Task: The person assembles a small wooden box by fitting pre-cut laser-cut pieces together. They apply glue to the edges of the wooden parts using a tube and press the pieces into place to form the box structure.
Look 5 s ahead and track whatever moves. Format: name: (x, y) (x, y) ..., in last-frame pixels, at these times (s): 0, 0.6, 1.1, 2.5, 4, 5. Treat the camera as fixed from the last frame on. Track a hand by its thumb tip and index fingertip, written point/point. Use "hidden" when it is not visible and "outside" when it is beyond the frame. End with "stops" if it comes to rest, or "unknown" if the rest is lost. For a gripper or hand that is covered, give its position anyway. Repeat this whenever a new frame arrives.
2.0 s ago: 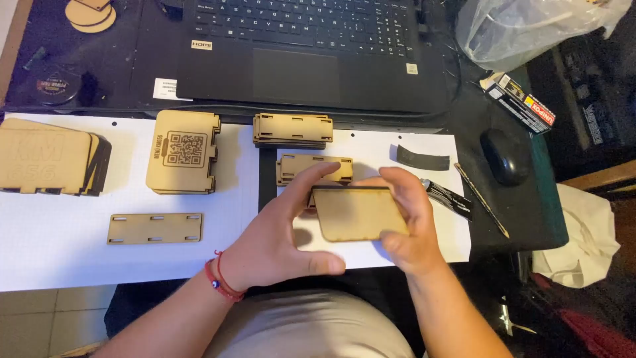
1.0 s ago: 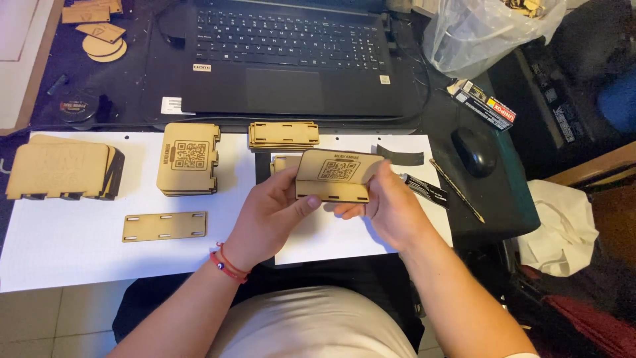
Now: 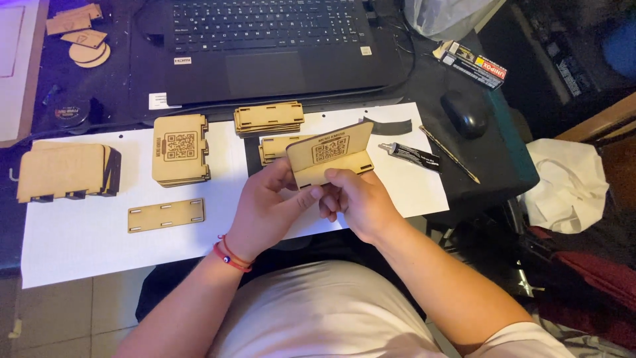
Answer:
wooden panel with engraved QR code: (330, 148) (330, 164) (332, 178) (335, 175) (325, 206) (329, 201)
slotted wooden base strip: (333, 171) (337, 178) (347, 180) (343, 171) (368, 179) (363, 180)
left hand: (323, 190)/(312, 176) (310, 175)/(313, 167) (317, 186)/(324, 177) (316, 182)/(325, 173) (307, 181)/(288, 172) (309, 176)/(290, 166)
right hand: (325, 171)/(316, 189) (329, 182)/(321, 198) (329, 173)/(325, 198) (335, 173)/(333, 203) (360, 177)/(357, 206) (349, 184)/(349, 183)

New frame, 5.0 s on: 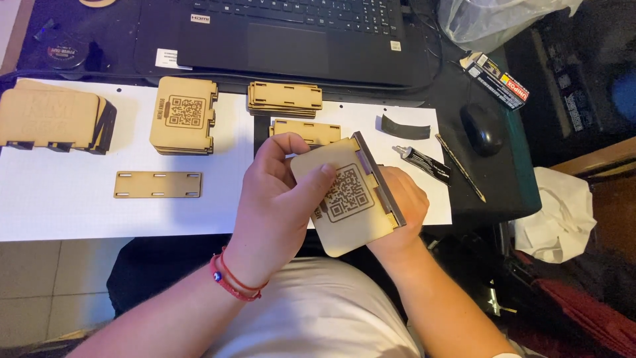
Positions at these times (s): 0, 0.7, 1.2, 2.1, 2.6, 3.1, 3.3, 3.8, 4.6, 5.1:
wooden panel with engraved QR code: (343, 197) (343, 202) (344, 200) (332, 203) (328, 205) (341, 196) (327, 186) hidden hidden hidden
slotted wooden base strip: (379, 180) (378, 184) (378, 184) (358, 193) (354, 196) (360, 181) (357, 178) (344, 173) (329, 179) (342, 180)
left hand: (327, 167)/(307, 153) (328, 169)/(305, 159) (328, 169)/(308, 160) (317, 175)/(307, 162) (315, 179)/(311, 164) (303, 153)/(332, 151) (331, 194)/(330, 125) (317, 186)/(318, 143) (318, 186)/(298, 188) (319, 187)/(290, 190)
right hand: (363, 182)/(363, 180) (363, 185)/(362, 184) (366, 187)/(361, 192) (361, 205)/(355, 182) (352, 208)/(354, 178) (371, 166)/(363, 149) (370, 154)/(350, 148) (337, 143)/(336, 151) (311, 166)/(344, 169) (309, 164)/(340, 168)

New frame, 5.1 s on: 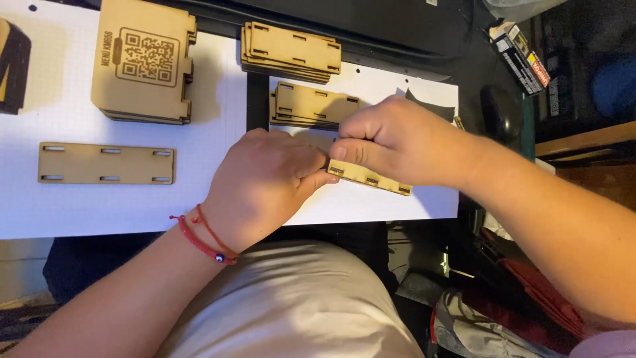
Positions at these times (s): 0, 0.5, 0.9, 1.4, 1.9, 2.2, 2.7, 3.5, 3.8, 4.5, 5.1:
wooden panel with engraved QR code: hidden hidden hidden hidden hidden hidden (371, 184) (365, 165) (364, 158) (371, 171) (382, 199)
slotted wooden base strip: (370, 175) (360, 172) (352, 172) (359, 165) (384, 164) (383, 164) (380, 163) (379, 165) (367, 183) (358, 205) (364, 234)
left hand: (336, 180)/(300, 181) (336, 173)/(321, 171) (349, 181)/(329, 151) (356, 173)/(339, 133) (363, 168)/(377, 153) (368, 171)/(375, 167) (356, 166)/(368, 172) (361, 175)/(372, 141) (338, 181)/(359, 167) (321, 185)/(372, 148) (338, 207)/(381, 154)
right hand: (331, 153)/(368, 160) (329, 146)/(363, 154) (326, 147)/(361, 152) (344, 125)/(354, 145) (373, 199)/(392, 170) (370, 187)/(392, 172) (376, 181)/(395, 171) (392, 175)/(418, 152) (365, 205)/(393, 149) (382, 198)/(383, 204) (367, 236)/(425, 172)

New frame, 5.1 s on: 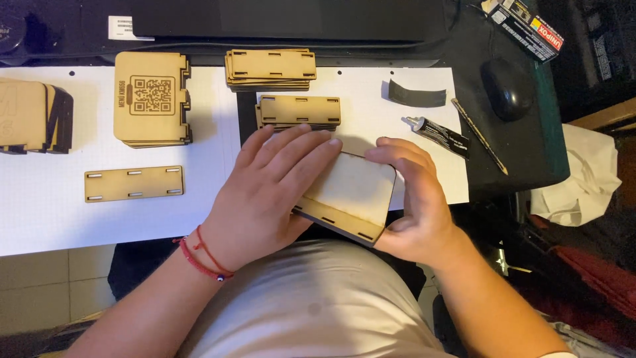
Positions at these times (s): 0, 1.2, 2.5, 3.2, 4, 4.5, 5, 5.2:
wooden panel with engraved QR code: (350, 187) (351, 214) (364, 182) (364, 184) (376, 189) (352, 173) (335, 166) (335, 164)
slotted wooden base strip: (336, 221) (332, 229) (356, 226) (358, 222) (358, 223) (349, 208) (332, 195) (329, 186)
left hand: (314, 200)/(337, 145) (302, 227)/(357, 163) (312, 219)/(284, 195) (319, 223)/(328, 228) (301, 216)/(301, 223) (290, 209)/(294, 211) (277, 195)/(277, 194) (267, 199)/(279, 191)
right hand: (346, 224)/(383, 156) (334, 253)/(355, 180) (386, 233)/(404, 223) (366, 226)/(384, 221) (375, 226)/(394, 227) (390, 207)/(415, 200) (369, 191)/(378, 178) (366, 199)/(373, 176)

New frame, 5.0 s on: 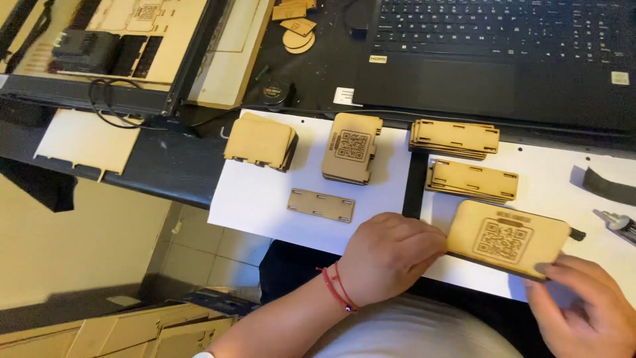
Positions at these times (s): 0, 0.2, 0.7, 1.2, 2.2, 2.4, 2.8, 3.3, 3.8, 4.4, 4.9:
wooden panel with engraved QR code: (505, 239) (505, 237) (506, 242) (499, 246) (498, 229) (498, 229) (498, 229) (498, 229) (498, 229) (498, 229) (487, 233)
slotted wooden base strip: (495, 266) (492, 256) (501, 253) (509, 244) (510, 239) (510, 239) (510, 239) (510, 239) (510, 239) (510, 239) (498, 247)
plain tabbed wooden panel: (258, 142) (258, 142) (258, 142) (258, 142) (258, 142) (257, 138) (242, 134) (265, 127) (516, 291) outside outside
black glue tube: (620, 223) (620, 223) (620, 223) (620, 223) (620, 223) (620, 223) outside (634, 241) outside outside outside
left hand: (440, 247)/(441, 247) (430, 248)/(442, 244) (435, 240)/(448, 244) (504, 303)/(483, 213) (251, 172)/(265, 121) (246, 163)/(267, 118) (233, 151)/(247, 121) (261, 141)/(261, 122) (491, 305)/(498, 263) outside/(541, 294) (475, 282)/(494, 236)
right hand: (530, 275)/(548, 265) (523, 282)/(540, 261) (531, 281)/(550, 262) (524, 312)/(519, 323) (597, 323)/(590, 323) outside outside (634, 257)/outside outside outside outside

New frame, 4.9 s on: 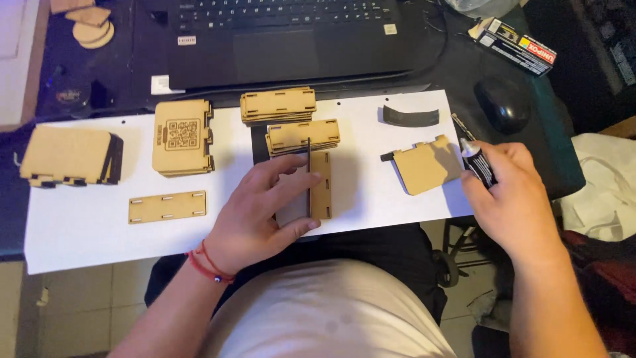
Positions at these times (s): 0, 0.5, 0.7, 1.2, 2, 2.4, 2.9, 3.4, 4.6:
slotted wooden base strip: (320, 185) (313, 190) (309, 189) (309, 193) stops
black glue tube: (478, 164) (393, 195) (392, 203) (384, 182) (358, 155) (361, 156) (361, 155) (360, 155) (361, 150)
left hand: (314, 222)/(316, 177) (311, 225)/(312, 164) (308, 224)/(312, 174) stops
right hand: (469, 175)/(468, 149) (391, 202)/(385, 159) (396, 208)/(383, 169) (422, 203)/(380, 176) (342, 162)/(348, 160) (347, 160)/(347, 158) (344, 160)/(344, 159) (343, 158)/(343, 157) (346, 153)/(346, 152)

